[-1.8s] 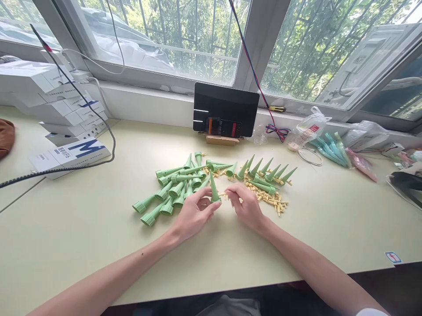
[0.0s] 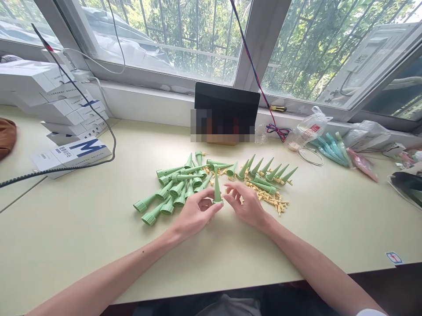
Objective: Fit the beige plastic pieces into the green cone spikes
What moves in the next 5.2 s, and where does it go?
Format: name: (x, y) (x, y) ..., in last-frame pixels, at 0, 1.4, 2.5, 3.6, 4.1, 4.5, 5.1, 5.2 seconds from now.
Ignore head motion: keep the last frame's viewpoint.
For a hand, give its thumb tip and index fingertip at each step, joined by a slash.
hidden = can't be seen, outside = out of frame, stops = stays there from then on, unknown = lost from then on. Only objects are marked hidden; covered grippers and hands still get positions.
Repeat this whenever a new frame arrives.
green cone spike: (218, 190) (215, 188) (221, 199) (218, 189) (218, 188) (218, 186) (221, 189) (221, 190)
right hand: (226, 196)/(224, 188) (223, 199)/(222, 191) (228, 196)/(235, 207) (226, 197)/(226, 204) (226, 192)/(228, 203) (225, 197)/(226, 198) (227, 197)/(235, 207) (227, 196)/(236, 207)

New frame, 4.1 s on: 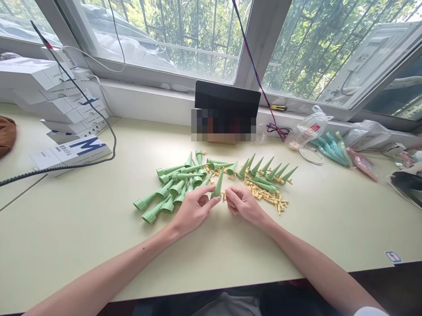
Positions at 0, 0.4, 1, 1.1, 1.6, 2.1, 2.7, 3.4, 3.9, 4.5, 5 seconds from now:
left hand: (221, 198)/(220, 188) (220, 195)/(220, 194) (221, 201)/(222, 192) (222, 202)/(223, 193) (221, 201)/(228, 193) (220, 195)/(219, 190) (221, 198)/(220, 190) (219, 194)/(219, 190) (221, 196)/(220, 194) (222, 203)/(224, 195) (219, 200)/(223, 191)
right hand: (227, 190)/(228, 202) (225, 196)/(226, 196) (227, 196)/(235, 206) (227, 195)/(236, 206) (226, 191)/(232, 203) (225, 194)/(225, 195) (224, 192)/(229, 205) (225, 192)/(226, 196) (227, 194)/(228, 202) (227, 191)/(235, 204) (225, 190)/(232, 202)

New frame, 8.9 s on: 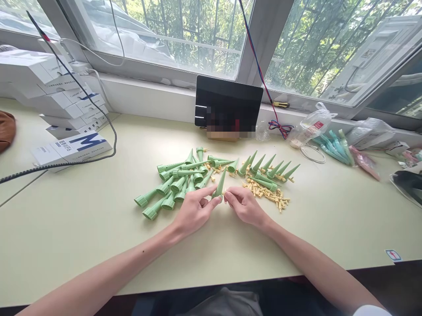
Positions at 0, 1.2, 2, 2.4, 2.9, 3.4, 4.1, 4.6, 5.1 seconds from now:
green cone spike: (220, 187) (220, 185) (224, 189) (224, 190) (224, 194) (224, 195) (225, 195) (220, 185) (225, 186)
left hand: (221, 198)/(222, 188) (222, 195)/(221, 185) (222, 195)/(227, 191) (222, 194)/(230, 192) (223, 195)/(229, 203) (222, 195)/(228, 204) (223, 195)/(232, 199) (221, 189)/(221, 184) (222, 194)/(223, 189)
right hand: (225, 193)/(229, 206) (226, 194)/(232, 206) (223, 195)/(231, 205) (223, 193)/(229, 203) (226, 187)/(234, 202) (227, 188)/(236, 202) (226, 188)/(235, 202) (227, 188)/(228, 194) (224, 192)/(220, 194)

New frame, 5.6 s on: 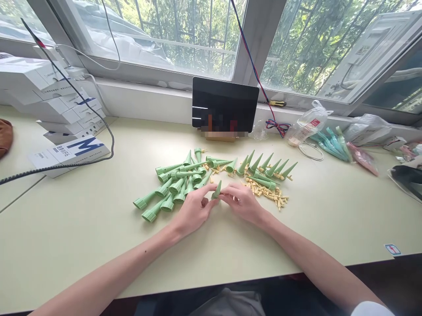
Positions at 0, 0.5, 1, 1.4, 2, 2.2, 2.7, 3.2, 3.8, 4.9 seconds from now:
green cone spike: (217, 190) (212, 188) (213, 187) (213, 187) (213, 187) (213, 187) (213, 187) (213, 187) (213, 188) (209, 186)
left hand: (220, 199)/(223, 191) (214, 194)/(216, 191) (216, 195)/(213, 181) (216, 195)/(210, 184) (218, 198)/(213, 205) (225, 212)/(208, 222) (225, 214)/(209, 224) (218, 202)/(211, 213) (215, 195)/(214, 181) (216, 190)/(214, 188)
right hand: (221, 195)/(218, 197) (228, 186)/(225, 179) (237, 179)/(234, 173) (235, 180)/(229, 174) (234, 179)/(224, 173) (234, 179)/(225, 172) (232, 180)/(226, 175) (232, 181)/(226, 181) (229, 184)/(228, 185) (229, 186)/(225, 186)

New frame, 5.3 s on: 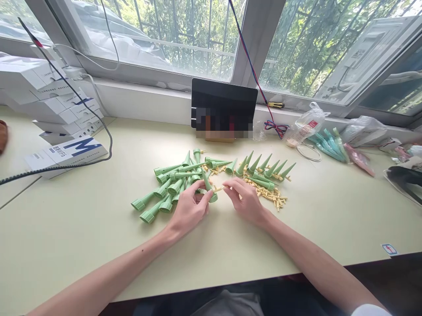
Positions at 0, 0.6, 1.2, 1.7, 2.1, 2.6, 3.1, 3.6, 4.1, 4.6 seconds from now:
left hand: (216, 192)/(214, 187) (218, 192)/(217, 185) (217, 194)/(220, 181) (217, 198)/(217, 176) (216, 197)/(217, 178) (216, 197)/(219, 181) stops
right hand: (226, 189)/(222, 189) (224, 193)/(220, 192) (224, 193)/(221, 194) (224, 193)/(222, 194) (223, 194)/(221, 192) (223, 195)/(221, 193) (224, 193)/(223, 198) (223, 194)/(221, 190) (223, 193)/(225, 199) (223, 194)/(222, 194)

